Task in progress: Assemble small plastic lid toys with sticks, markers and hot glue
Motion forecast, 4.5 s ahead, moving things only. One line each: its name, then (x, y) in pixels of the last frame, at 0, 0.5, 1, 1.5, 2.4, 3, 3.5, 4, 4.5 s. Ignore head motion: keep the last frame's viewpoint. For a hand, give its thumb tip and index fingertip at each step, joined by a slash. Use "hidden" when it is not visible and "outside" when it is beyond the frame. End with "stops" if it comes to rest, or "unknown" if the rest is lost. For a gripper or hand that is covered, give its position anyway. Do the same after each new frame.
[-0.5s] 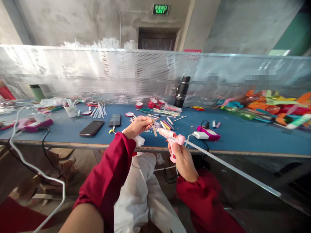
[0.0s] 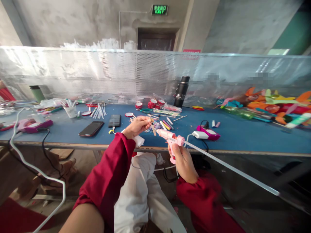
pink hot glue gun: (171, 138) (172, 140) (173, 142) (171, 143) (172, 144) (172, 144) (184, 137) (181, 129) (177, 130)
wooden craft stick assembly: (153, 127) (153, 127) (153, 127) (153, 128) (153, 128) (152, 127) (150, 123) (147, 118) (149, 119)
left hand: (152, 121)/(150, 122) (152, 120)/(150, 122) (152, 120)/(150, 122) (152, 120)/(150, 121) (151, 120)/(150, 122) (152, 120)/(150, 122) (150, 117)/(149, 119) (147, 114)/(147, 115) (146, 114)/(147, 115)

